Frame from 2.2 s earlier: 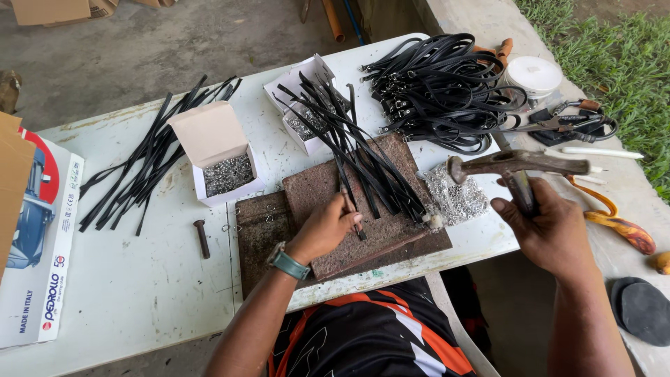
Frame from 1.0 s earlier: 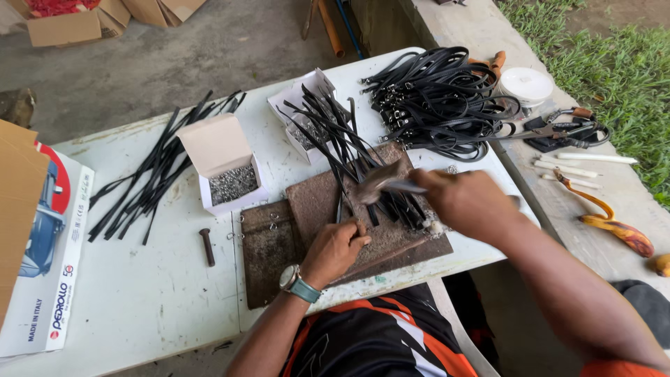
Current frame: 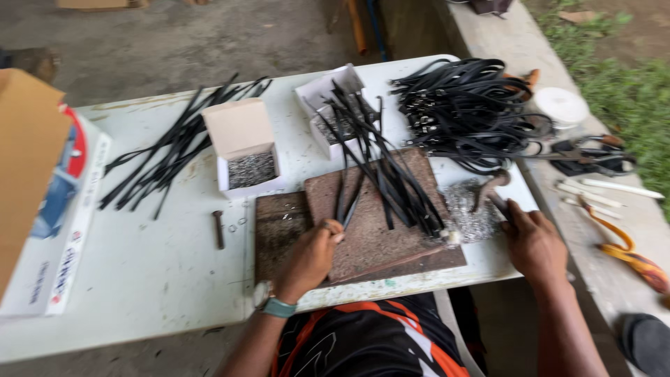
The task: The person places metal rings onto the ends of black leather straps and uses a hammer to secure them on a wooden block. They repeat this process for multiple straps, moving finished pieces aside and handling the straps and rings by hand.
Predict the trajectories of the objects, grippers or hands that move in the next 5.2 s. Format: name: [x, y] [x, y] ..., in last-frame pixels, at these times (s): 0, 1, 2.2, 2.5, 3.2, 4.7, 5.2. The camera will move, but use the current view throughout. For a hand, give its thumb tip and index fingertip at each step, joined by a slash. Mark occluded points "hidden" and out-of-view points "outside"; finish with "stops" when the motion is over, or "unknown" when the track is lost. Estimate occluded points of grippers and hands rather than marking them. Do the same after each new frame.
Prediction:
metal hammer: [499, 203] [507, 208] [394, 204] [493, 176] [529, 187] [417, 198] [474, 184]
small metal punch: [335, 228] [328, 212] [366, 236] [343, 217] [348, 208] [359, 240] [387, 193]
black leather strap: [343, 173] [329, 169] stops
left hand: [339, 235]/[339, 232] [342, 229]/[338, 230] [369, 249]/[363, 243] [356, 228]/[346, 235] [364, 224]/[355, 224] [365, 249]/[359, 244] [394, 209]/[383, 212]
right hand: [506, 225]/[512, 204] [491, 214]/[503, 191] [423, 212]/[415, 195] [482, 193]/[498, 176] [505, 200]/[530, 198] [435, 216]/[433, 197] [453, 200]/[456, 184]

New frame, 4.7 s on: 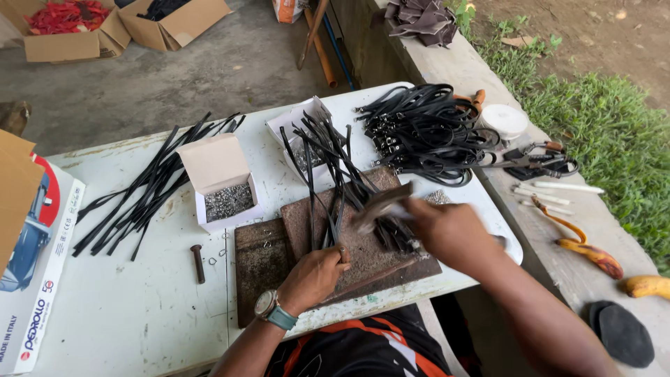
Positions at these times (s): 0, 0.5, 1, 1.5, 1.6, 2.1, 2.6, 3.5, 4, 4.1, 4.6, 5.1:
metal hammer: [392, 208] [445, 191] [404, 201] [429, 181] [443, 181] [452, 189] [463, 180] [382, 226] [489, 180] [487, 182] [528, 157] [421, 153]
small metal punch: [342, 254] [366, 206] [356, 219] [311, 215] [309, 219] [346, 238] [344, 241] [348, 253] [367, 218] [356, 219] [360, 224] [355, 237]
left hand: [349, 262]/[343, 258] [374, 221]/[364, 225] [364, 232]/[354, 234] [328, 226]/[325, 227] [326, 225]/[321, 227] [357, 251]/[346, 250] [360, 254]/[347, 251] [361, 260]/[353, 260] [379, 232]/[370, 234] [372, 231]/[365, 234] [371, 236]/[360, 236] [369, 246]/[358, 247]
right hand: [411, 225]/[407, 206] [427, 208]/[429, 193] [403, 223]/[400, 207] [419, 207]/[421, 181] [429, 203]/[436, 186] [436, 208]/[445, 186] [444, 198]/[460, 185] [409, 235]/[405, 215] [467, 194]/[487, 182] [467, 193]/[486, 181] [494, 167]/[516, 152] [430, 164]/[437, 157]

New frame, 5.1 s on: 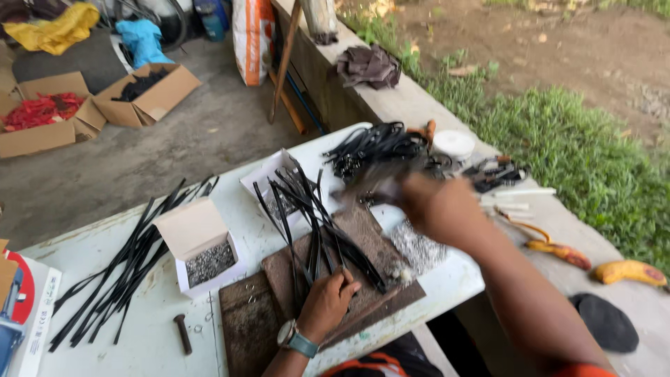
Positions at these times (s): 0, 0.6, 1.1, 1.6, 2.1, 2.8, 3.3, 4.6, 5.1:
metal hammer: [385, 188] [455, 210] [465, 228] [472, 245] [472, 245] [472, 245] [472, 245] [553, 176] [410, 232]
small metal punch: [344, 275] [335, 274] [316, 291] [328, 268] [322, 268] [310, 272] [309, 272] [346, 284] [340, 287]
left hand: [359, 283]/[349, 285] [350, 277]/[346, 278] [327, 293]/[320, 295] [341, 276]/[338, 282] [331, 277]/[326, 284] [321, 277]/[315, 283] [323, 278]/[318, 285] [354, 295]/[348, 292] [351, 298]/[345, 295]
right hand: [397, 196]/[401, 189] [456, 231]/[462, 210] [468, 242]/[469, 221] [427, 256]/[420, 243] [374, 286]/[367, 269] [360, 266]/[362, 253] [378, 311]/[369, 300] [542, 182]/[540, 196] [416, 251]/[423, 240]

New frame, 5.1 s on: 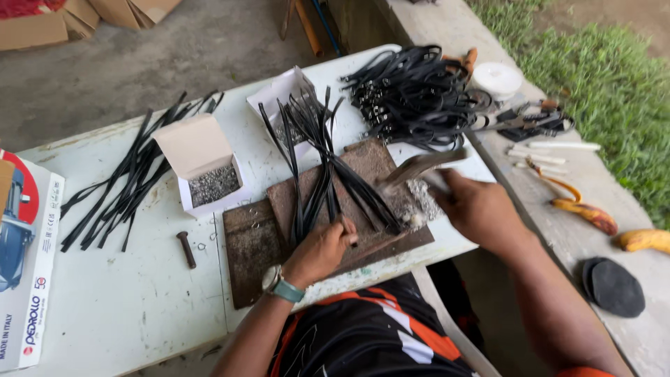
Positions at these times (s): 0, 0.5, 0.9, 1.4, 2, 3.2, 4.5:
metal hammer: [429, 176] [500, 173] [507, 165] [407, 194] [458, 164] [482, 175] [651, 173]
small metal punch: [348, 227] [369, 201] [358, 204] [376, 223] [370, 219] [367, 189] [374, 214]
left hand: [358, 239]/[351, 235] [381, 210]/[371, 211] [370, 211]/[363, 212] [385, 226]/[378, 220] [377, 227]/[372, 226] [378, 198]/[373, 200] [382, 223]/[372, 222]
right hand: [433, 197]/[443, 185] [481, 189]/[494, 176] [484, 179]/[507, 170] [442, 206]/[431, 190] [459, 187]/[465, 169] [465, 194]/[478, 185] outside

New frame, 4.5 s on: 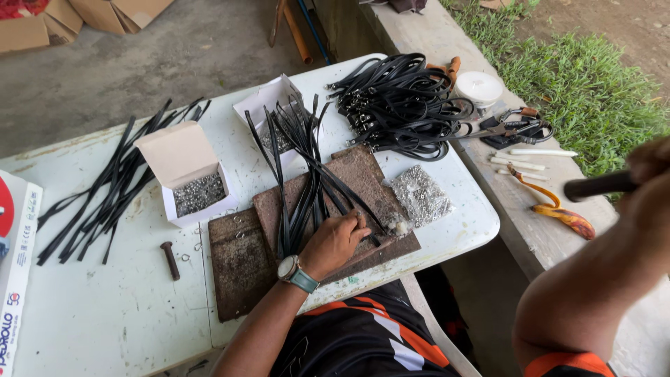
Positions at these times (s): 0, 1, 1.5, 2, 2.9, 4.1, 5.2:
metal hammer: [618, 182] [464, 193] [481, 184] [494, 183] [555, 140] [454, 202] [570, 92]
small metal punch: [360, 221] [350, 196] [375, 196] [363, 211] [368, 218] [333, 217] [342, 228]
left hand: [368, 230]/[358, 229] [363, 195]/[358, 201] [386, 206]/[381, 207] [372, 220]/[365, 219] [376, 229]/[371, 223] [347, 224]/[341, 227] [351, 238]/[343, 236]
right hand: [667, 141]/[659, 153] [446, 206]/[450, 196] [460, 199]/[467, 184] [469, 199]/[480, 186] [504, 163]/[503, 167] [437, 211]/[440, 202] [500, 129]/[507, 124]

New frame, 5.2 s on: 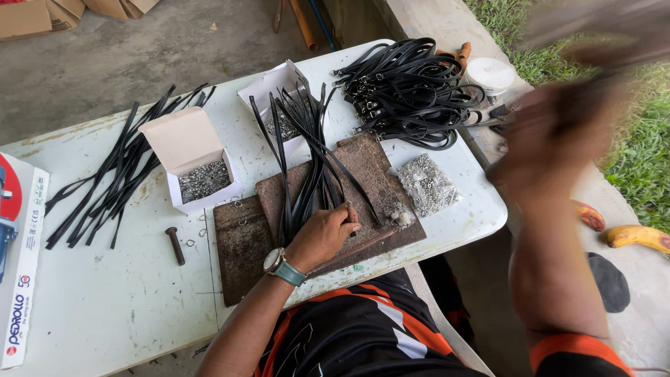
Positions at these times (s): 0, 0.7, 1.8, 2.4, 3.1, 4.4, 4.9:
metal hammer: [597, 73] [540, 180] [540, 155] [589, 137] [488, 167] [464, 199] [464, 199]
small metal punch: [351, 215] [342, 200] [350, 236] [322, 238] [284, 238] hidden hidden
left hand: [359, 225]/[351, 223] [353, 212]/[344, 213] [363, 244]/[353, 246] [335, 244]/[325, 252] [298, 250]/[297, 252] unknown
right hand: [519, 114]/[526, 108] [527, 202]/[540, 180] [539, 176]/[540, 157] [586, 162]/[592, 146] [478, 178]/[492, 155] [485, 227]/[474, 227] [488, 233]/[482, 226]

